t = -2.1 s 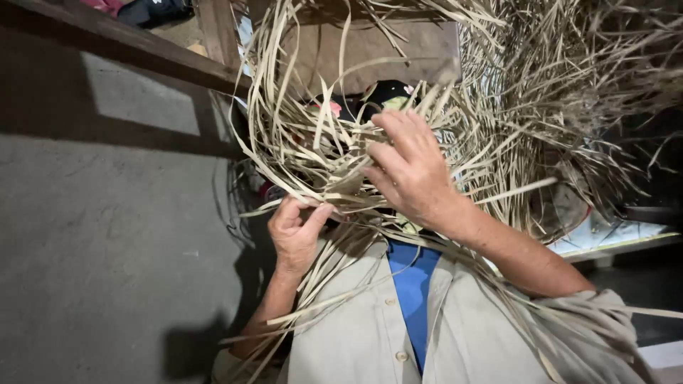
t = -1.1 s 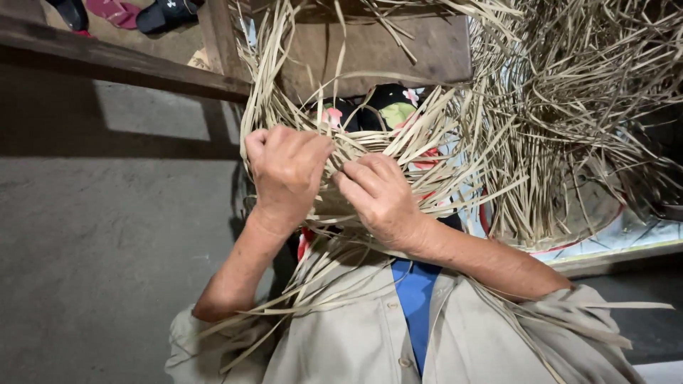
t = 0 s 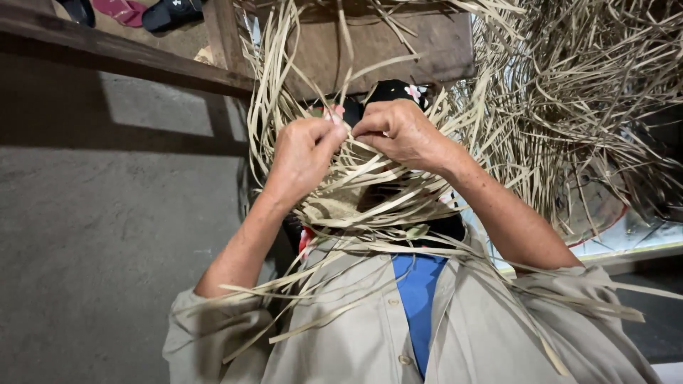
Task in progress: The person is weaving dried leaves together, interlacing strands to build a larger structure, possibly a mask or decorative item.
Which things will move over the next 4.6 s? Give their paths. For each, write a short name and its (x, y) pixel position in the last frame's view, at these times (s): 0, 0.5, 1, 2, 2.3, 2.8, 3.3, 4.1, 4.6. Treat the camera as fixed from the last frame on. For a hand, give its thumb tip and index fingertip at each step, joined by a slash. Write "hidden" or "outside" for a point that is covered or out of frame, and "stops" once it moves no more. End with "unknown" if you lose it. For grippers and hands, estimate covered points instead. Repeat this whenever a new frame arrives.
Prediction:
partly woven dried-leaf piece: (344, 187) (344, 184) (341, 189) (328, 182) (339, 173) (338, 171) (331, 177) (326, 179) (325, 181)
left hand: (343, 134)/(338, 154) (342, 129)/(345, 132) (351, 136)/(339, 142) (285, 196)/(293, 195) (319, 192)/(314, 195) (320, 194)/(324, 203) (300, 188)/(306, 187) (306, 203)/(304, 206) (312, 208)/(309, 212)
right hand: (356, 142)/(352, 142) (354, 144)/(352, 143) (357, 161)/(360, 161) (332, 218)/(335, 210) (337, 212)/(340, 208) (328, 213)/(342, 212) (332, 209)/(345, 216) (325, 211)/(334, 210) (319, 209)/(318, 210)

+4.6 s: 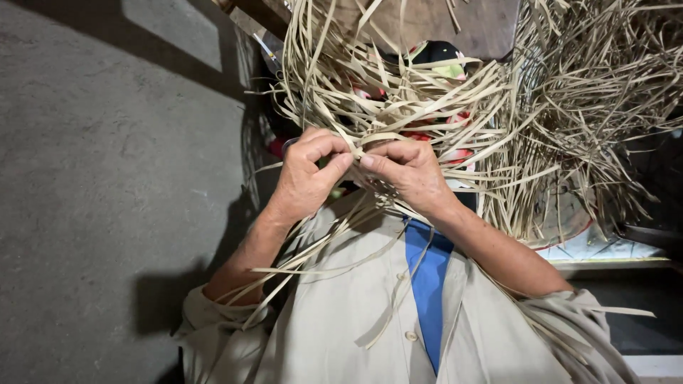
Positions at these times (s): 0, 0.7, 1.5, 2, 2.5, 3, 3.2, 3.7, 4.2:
partly woven dried-leaf piece: (374, 128) (355, 134) (368, 148) (375, 115) (378, 131) (383, 121) (382, 119) (382, 139) (382, 122)
right hand: (360, 158)/(358, 159) (352, 141)/(360, 147) (345, 134)/(345, 127) (353, 171)/(355, 172) (374, 172)/(378, 169) (379, 146)/(362, 135) (377, 143)/(356, 133) (396, 189)/(374, 181) (378, 155)/(354, 143)

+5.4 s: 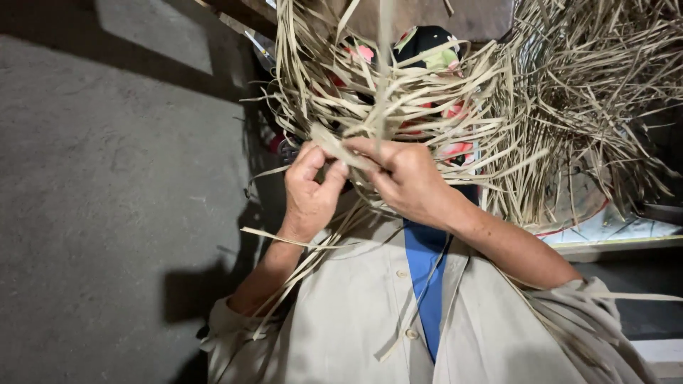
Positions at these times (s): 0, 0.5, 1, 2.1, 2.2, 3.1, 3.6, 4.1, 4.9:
partly woven dried-leaf piece: (371, 126) (367, 122) (369, 135) (371, 121) (368, 118) (376, 140) (369, 143) (372, 138) (370, 115)
left hand: (341, 160)/(340, 161) (348, 163)/(348, 166) (351, 159)/(351, 159) (343, 160)/(337, 163) (341, 159)/(334, 161) (349, 159)/(340, 172) (337, 142)/(334, 159) (352, 157)/(342, 162) (344, 150)/(335, 147)
right hand: (362, 164)/(342, 145) (350, 164)/(336, 139) (372, 182)/(364, 183) (352, 162)/(338, 142) (343, 159)/(338, 152) (396, 213)/(430, 170) (377, 199)/(381, 200) (340, 217)/(371, 191) (339, 158)/(337, 144)

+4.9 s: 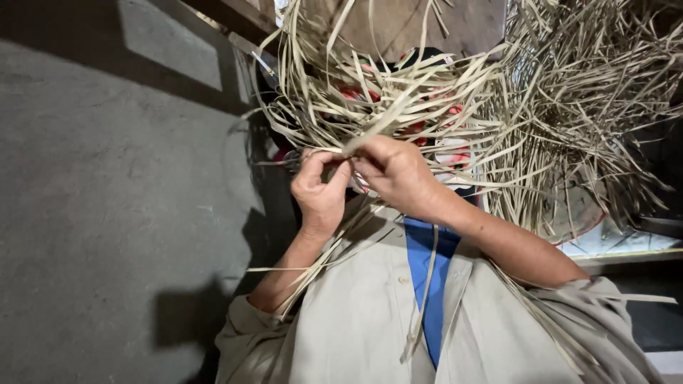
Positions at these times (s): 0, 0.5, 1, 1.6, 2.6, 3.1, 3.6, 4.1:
partly woven dried-leaf piece: (376, 126) (380, 133) (379, 139) (368, 138) (363, 122) (364, 117) (364, 138) (369, 136)
left hand: (350, 159)/(342, 156) (360, 155)/(355, 153) (272, 101)/(290, 106) (342, 167)/(329, 157) (346, 170)/(352, 169) (348, 163)/(351, 163) (347, 161)/(350, 159) (346, 160)/(345, 166)
right hand: (346, 165)/(345, 152) (292, 284)/(281, 285) (361, 177)/(367, 185) (360, 165)/(361, 179) (339, 161)/(335, 154) (344, 141)/(338, 148) (370, 162)/(364, 159) (363, 182)/(367, 187)

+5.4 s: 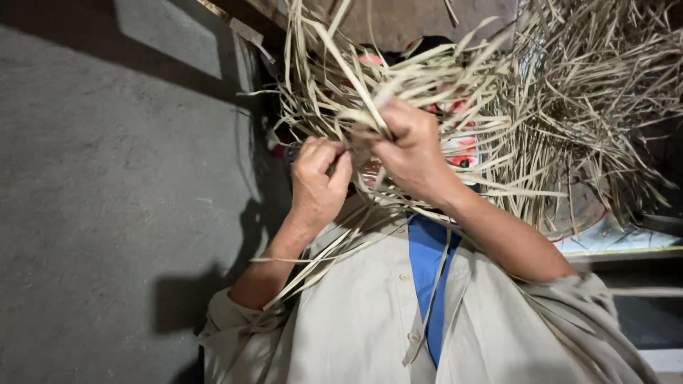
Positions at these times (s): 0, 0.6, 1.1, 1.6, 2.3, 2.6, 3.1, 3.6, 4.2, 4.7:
partly woven dried-leaf piece: (365, 128) (389, 127) (381, 134) (383, 122) (377, 115) (382, 122) (384, 117) (380, 121) (375, 119) (366, 104)
left hand: (350, 151)/(345, 157) (358, 150)/(349, 168) (270, 54)/(270, 69) (364, 155)/(348, 166) (350, 155)/(341, 148) (359, 150)/(351, 155) (338, 160)/(336, 170) (355, 155)/(345, 156) (347, 152)/(344, 163) (348, 146)/(343, 142)
right hand: (354, 137)/(361, 137) (344, 240)/(356, 184) (382, 193)/(384, 196) (373, 166)/(375, 159) (352, 162)/(347, 147) (330, 202)/(327, 196) (361, 161)/(368, 169) (358, 163)/(359, 173) (354, 158)/(349, 153) (343, 138)/(346, 134)

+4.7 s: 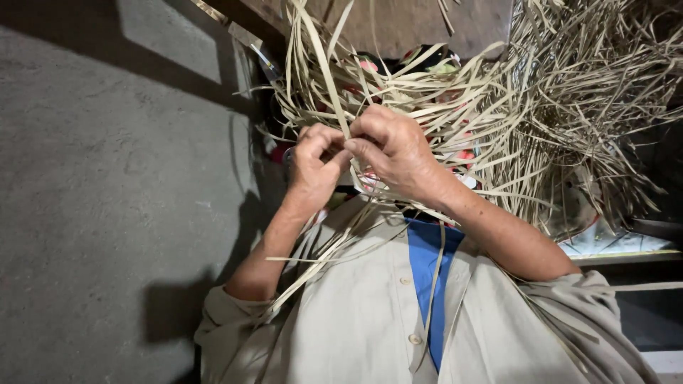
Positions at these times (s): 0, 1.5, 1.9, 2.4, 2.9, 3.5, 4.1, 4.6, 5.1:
partly woven dried-leaf piece: (368, 109) (384, 119) (384, 123) (384, 129) (383, 134) (381, 134) (381, 118) (390, 133) (378, 128)
left hand: (350, 150)/(345, 146) (360, 160)/(357, 162) (353, 148)/(353, 148) (348, 146)/(348, 158) (363, 154)/(362, 150) (359, 146)/(352, 146) (356, 150)/(350, 145) (360, 137)/(354, 147) (342, 151)/(341, 152)
right hand: (346, 142)/(349, 138) (374, 156)/(359, 146) (380, 155)/(371, 138) (386, 202)/(392, 185) (369, 194)/(382, 189) (376, 192)/(382, 194) (359, 159)/(360, 151) (381, 323)/(332, 315) (366, 183)/(372, 170)

